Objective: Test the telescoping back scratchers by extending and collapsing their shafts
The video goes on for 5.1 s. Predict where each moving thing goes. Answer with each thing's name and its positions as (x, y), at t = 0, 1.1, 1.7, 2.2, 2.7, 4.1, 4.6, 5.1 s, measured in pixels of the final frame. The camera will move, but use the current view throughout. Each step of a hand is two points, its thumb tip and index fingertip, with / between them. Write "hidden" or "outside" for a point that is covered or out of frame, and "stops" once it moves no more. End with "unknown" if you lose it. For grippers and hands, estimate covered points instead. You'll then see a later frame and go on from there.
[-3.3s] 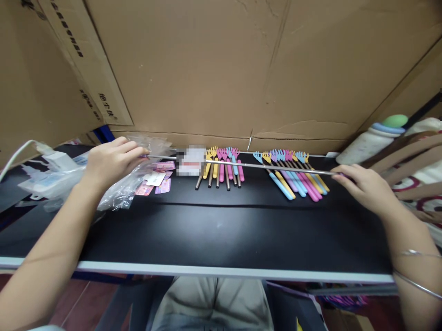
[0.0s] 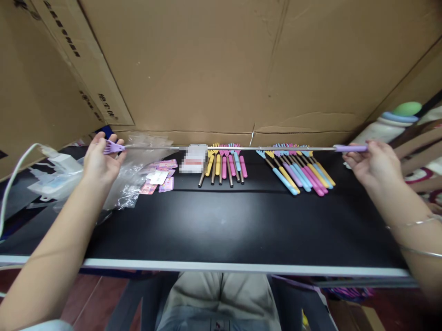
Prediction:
purple telescoping back scratcher: (235, 149) (234, 154) (237, 155) (240, 156) (227, 152) (239, 165) (238, 164) (237, 168)
left hand: (106, 138)/(104, 132) (163, 156)/(154, 142) (165, 152)/(151, 143) (170, 153)/(163, 150) (152, 147)/(145, 145) (180, 161)/(175, 158) (181, 160)/(176, 156) (189, 169)/(180, 161)
right hand: (361, 144)/(369, 143) (317, 158)/(315, 155) (325, 154)/(332, 152) (333, 152)/(342, 154) (330, 153)/(320, 151) (317, 167)/(319, 165) (313, 167)/(314, 167) unknown

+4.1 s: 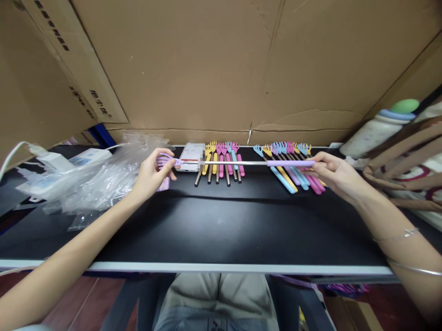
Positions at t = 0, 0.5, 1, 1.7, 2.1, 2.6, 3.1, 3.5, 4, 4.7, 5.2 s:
purple telescoping back scratcher: (235, 163) (235, 162) (234, 166) (231, 179) (236, 174) (232, 179) (229, 184) (226, 177) (234, 173) (242, 162) (241, 161)
left hand: (176, 159)/(170, 156) (176, 158)/(171, 154) (184, 167)/(175, 159) (202, 178)/(197, 170) (203, 177)/(199, 169) (202, 180)/(199, 173) (204, 181)/(202, 181) (208, 174)/(205, 179) (209, 171)/(197, 174) (135, 158)/(129, 161) (137, 156)/(133, 160)

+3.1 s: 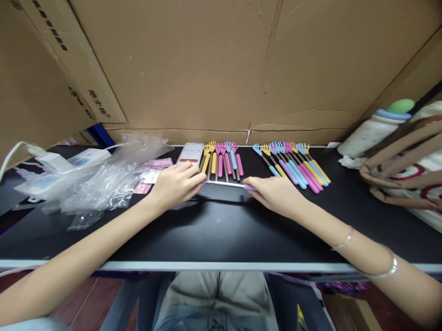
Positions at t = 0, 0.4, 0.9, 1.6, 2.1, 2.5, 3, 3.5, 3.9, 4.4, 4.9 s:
purple telescoping back scratcher: (228, 184) (225, 176) (233, 173) (240, 162) (239, 161) (241, 163) (236, 180) (234, 182) (239, 159) (243, 154) (242, 154)
left hand: (203, 180)/(201, 181) (207, 174)/(204, 179) (208, 171)/(196, 173) (134, 158)/(128, 161) (136, 156)/(132, 160) (166, 161)/(164, 165) (208, 175)/(204, 183) (216, 181)/(204, 183) (155, 157)/(149, 162) (137, 150)/(132, 154) (143, 153)/(140, 155)
right hand: (249, 190)/(248, 188) (237, 182)/(237, 181) (259, 174)/(266, 176) (345, 166)/(352, 169) (339, 166)/(343, 166) (313, 165)/(315, 166) (257, 181)/(264, 184) (250, 183)/(260, 185) (319, 161)/(326, 164) (343, 160)/(346, 161) (339, 160)/(342, 158)

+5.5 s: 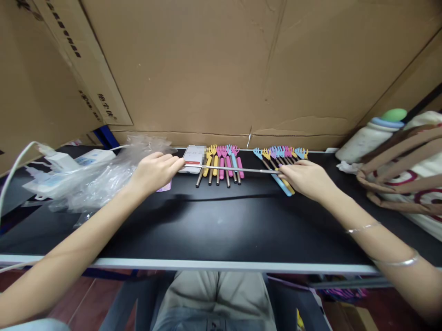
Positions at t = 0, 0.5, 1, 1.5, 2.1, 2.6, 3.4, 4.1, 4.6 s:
purple telescoping back scratcher: (231, 169) (238, 176) (237, 182) (234, 164) (235, 148) (240, 145) (242, 144) (241, 149) (241, 152)
left hand: (175, 161)/(173, 167) (202, 171)/(199, 179) (222, 179)/(216, 184) (201, 165)/(188, 167) (149, 142)/(139, 151) (133, 137)/(124, 146) (139, 142)/(138, 140) (144, 145)/(146, 143) (151, 150)/(148, 149)
right hand: (283, 173)/(290, 176) (267, 177)/(272, 180) (248, 184)/(253, 184) (268, 171)/(276, 171) (320, 155)/(321, 155) (345, 151)/(344, 148) (343, 150)/(345, 146) (331, 159)/(331, 155) (332, 157)/(335, 155)

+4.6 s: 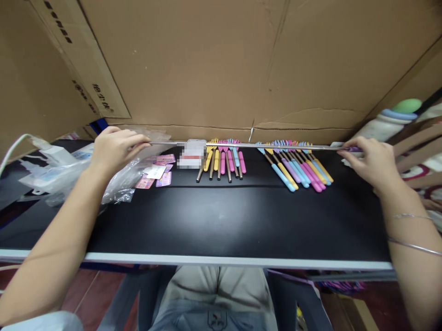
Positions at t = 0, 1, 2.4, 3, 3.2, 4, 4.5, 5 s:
purple telescoping back scratcher: (244, 145) (240, 147) (241, 149) (241, 149) (241, 149) (239, 160) (239, 164) (243, 158)
left hand: (149, 144)/(146, 142) (148, 142)/(147, 144) (151, 144)/(150, 145) (151, 144)/(150, 145) (151, 144)/(149, 145) (180, 159)/(172, 161) (188, 164)/(183, 164) (177, 160)/(176, 158)
right hand: (339, 152)/(342, 149) (331, 157)/(328, 155) (330, 160)/(326, 157) (331, 159)/(326, 156) (332, 158)/(327, 156) (307, 161)/(299, 159) (293, 166)/(291, 163) (308, 160)/(308, 159)

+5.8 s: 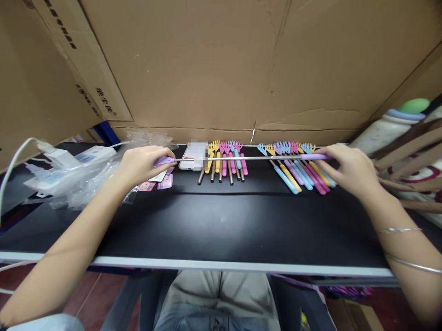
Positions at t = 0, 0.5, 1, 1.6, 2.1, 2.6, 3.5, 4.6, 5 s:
purple telescoping back scratcher: (242, 158) (242, 161) (238, 160) (237, 162) (238, 163) (236, 169) (238, 180) (237, 174) (236, 174)
left hand: (174, 163)/(171, 159) (176, 165)/(171, 162) (171, 160)/(168, 159) (172, 160)/(167, 160) (173, 164)/(169, 161) (182, 169)/(180, 167) (197, 182)/(194, 182) (193, 176)/(189, 171) (190, 175)/(188, 169)
right hand: (316, 161)/(314, 158) (316, 165)/(312, 161) (307, 166)/(305, 163) (299, 168)/(296, 168) (300, 167)/(298, 165) (292, 173)/(287, 172) (284, 182)/(280, 180) (286, 179)/(284, 175) (288, 178)/(288, 174)

